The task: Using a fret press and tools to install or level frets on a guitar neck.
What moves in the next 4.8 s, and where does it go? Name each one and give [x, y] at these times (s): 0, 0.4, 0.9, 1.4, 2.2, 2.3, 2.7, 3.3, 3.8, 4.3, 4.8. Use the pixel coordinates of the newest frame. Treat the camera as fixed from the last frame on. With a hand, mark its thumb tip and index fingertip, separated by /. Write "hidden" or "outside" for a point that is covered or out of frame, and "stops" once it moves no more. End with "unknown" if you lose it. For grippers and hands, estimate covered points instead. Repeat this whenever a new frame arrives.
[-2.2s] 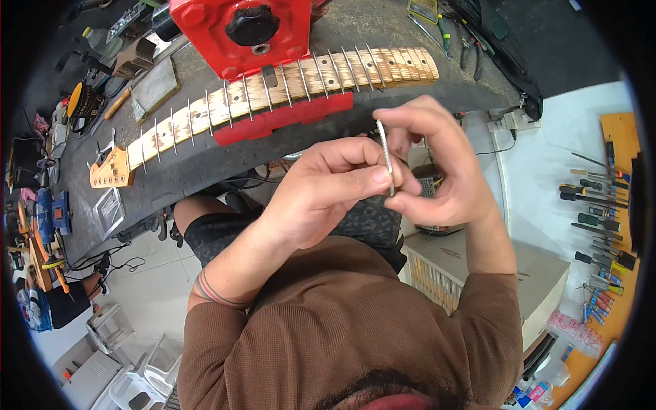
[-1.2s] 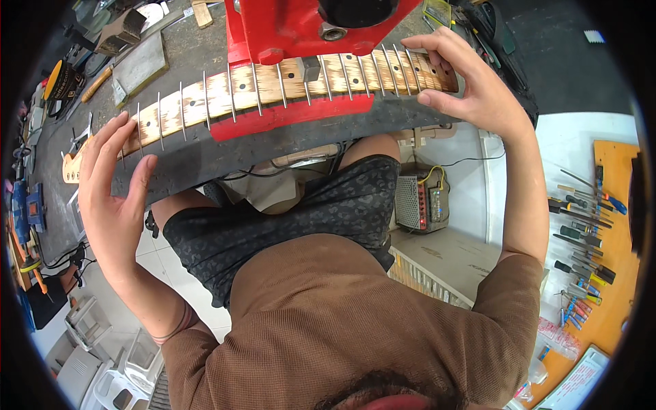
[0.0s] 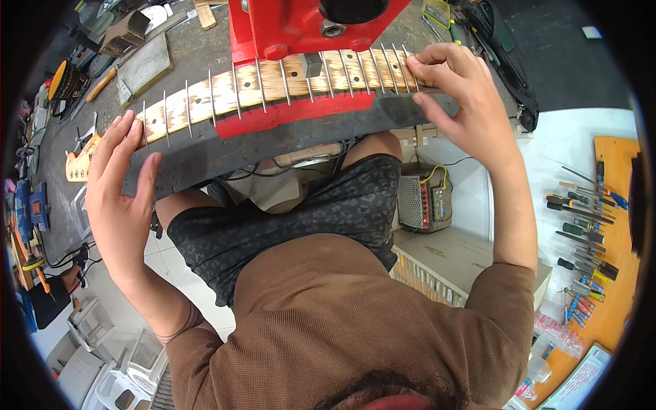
silver fret wire: hidden hidden hidden hidden hidden hidden hidden [399, 161] [408, 151] [428, 66] [422, 68]
left hand: [145, 154]/[137, 118] [150, 153]/[143, 115] [147, 154]/[134, 114] [88, 202]/[86, 197] [71, 201]/[70, 199] [63, 208]/[62, 204] [148, 234]/[148, 222] [391, 178]/[384, 178] [402, 163]/[402, 169] [154, 152]/[161, 91] [151, 141]/[161, 89]
right hand: [424, 94]/[413, 59] [411, 80]/[413, 66] [415, 82]/[415, 61] [418, 79]/[418, 57] [403, 77]/[417, 65] [399, 76]/[413, 65] [442, 101]/[445, 69] [387, 207]/[402, 115] [395, 200]/[407, 106] [436, 89]/[421, 38] [434, 92]/[411, 39]

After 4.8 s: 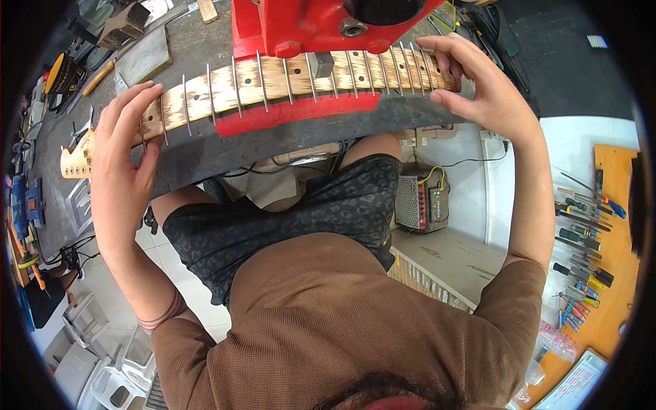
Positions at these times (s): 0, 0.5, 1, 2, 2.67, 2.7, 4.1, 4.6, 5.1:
left hand: [146, 138]/[158, 84] [146, 139]/[158, 84] [147, 139]/[159, 84] [146, 139]/[158, 86] [144, 141]/[157, 89] [144, 141]/[158, 89] [81, 200]/[79, 197] [81, 198]/[77, 196] [183, 215]/[200, 212]
right hand: [438, 94]/[418, 40] [434, 93]/[420, 44] [435, 91]/[420, 42] [416, 86]/[425, 72] [418, 77]/[426, 72] [419, 78]/[427, 72] [454, 125]/[484, 108] [443, 126]/[471, 107] [381, 191]/[401, 148]

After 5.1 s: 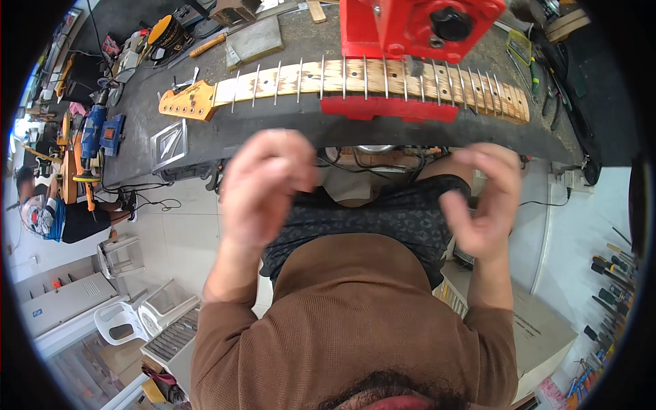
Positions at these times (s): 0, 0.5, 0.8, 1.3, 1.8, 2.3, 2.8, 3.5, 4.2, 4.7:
silver fret wire: hidden [478, 171] [490, 168] [505, 96] [504, 97] [502, 97] [505, 100] [504, 99] stops
left hand: [277, 162]/[290, 166] [464, 161]/[472, 168] [476, 159]/[485, 167] [195, 112]/[187, 70] [199, 127]/[201, 79] [205, 120]/[204, 84] [211, 113]/[208, 83] [210, 108]/[205, 84] [168, 139]/[165, 134] [166, 140]/[163, 136]
right hand: [445, 191]/[466, 151] [449, 204]/[482, 131] [467, 202]/[493, 129] [514, 119]/[503, 75] [519, 124]/[500, 76] [512, 123]/[504, 88] [498, 116]/[506, 98] [497, 106]/[504, 100] [509, 117]/[522, 93] [515, 136]/[528, 117]

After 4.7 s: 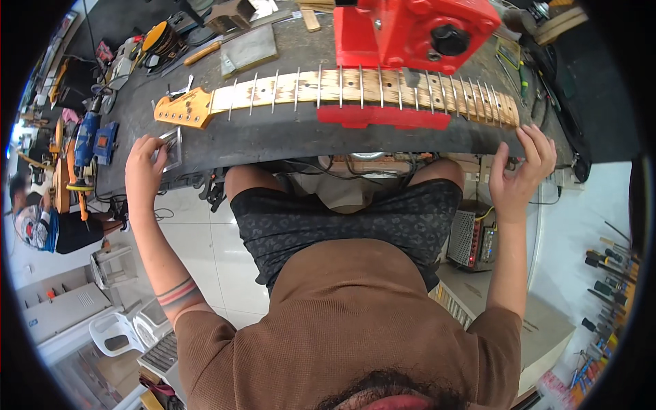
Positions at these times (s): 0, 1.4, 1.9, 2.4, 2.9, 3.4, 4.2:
silver fret wire: hidden [354, 99] [383, 104] [389, 110] [411, 179] [469, 173] [502, 108]
left hand: [162, 147]/[159, 143] [375, 104]/[374, 99] [382, 108]/[390, 103] [386, 112]/[396, 108] [415, 168]/[417, 166] [471, 156]/[480, 170] [241, 130]/[217, 65]
right hand: [506, 141]/[520, 122] [420, 63]/[410, 45] [417, 49]/[411, 43] [417, 47]/[397, 43] [446, 154]/[447, 107] [467, 207]/[490, 143] [509, 130]/[497, 84]

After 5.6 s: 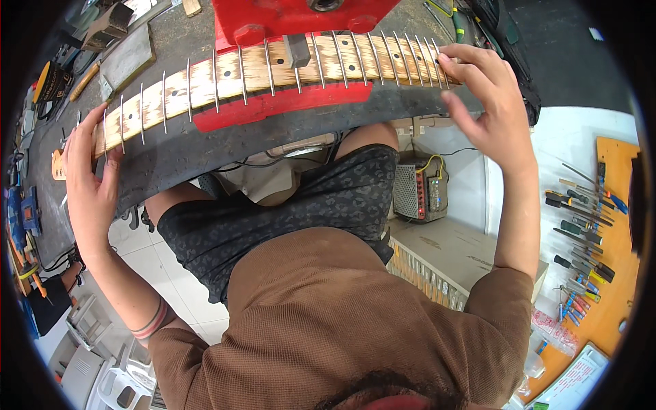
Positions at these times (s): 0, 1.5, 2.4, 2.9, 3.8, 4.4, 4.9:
silver fret wire: hidden hidden [58, 221] [404, 159] [479, 97] [451, 69] [451, 70]
left hand: [107, 145]/[100, 106] [54, 206]/[48, 193] [55, 222]/[59, 223] [408, 167]/[408, 169] [378, 169]/[376, 127] [136, 163]/[94, 93] [117, 154]/[103, 101]
right hand: [452, 93]/[444, 61] [442, 74]/[458, 42] [464, 121]/[488, 101] [390, 206]/[428, 122] [474, 135]/[483, 60] [459, 97]/[445, 44] [466, 93]/[448, 46]

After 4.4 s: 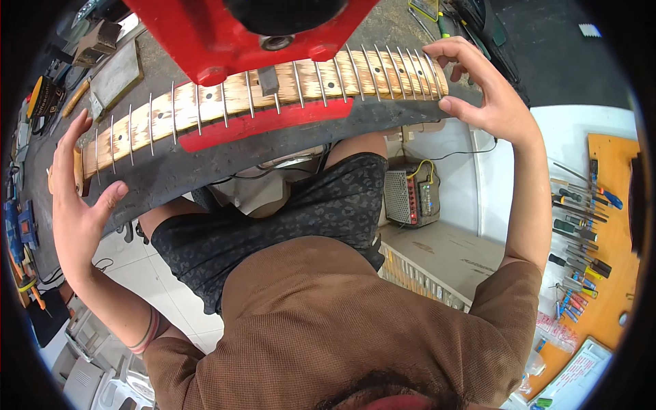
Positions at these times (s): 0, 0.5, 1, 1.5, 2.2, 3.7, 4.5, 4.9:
silver fret wire: hidden hidden hidden hidden hidden [436, 155] [470, 139] [439, 78]
left hand: [128, 182]/[85, 113] [109, 172]/[93, 119] [101, 167]/[93, 122] [101, 167]/[90, 121] [103, 161]/[86, 113] [431, 162]/[439, 175] [436, 196]/[441, 175] [113, 171]/[77, 120]
right hand: [443, 104]/[428, 51] [450, 101]/[431, 53] [456, 99]/[430, 52] [448, 95]/[430, 57] [439, 70]/[438, 65] [436, 185]/[458, 191] [464, 177]/[471, 99] [445, 105]/[433, 52]

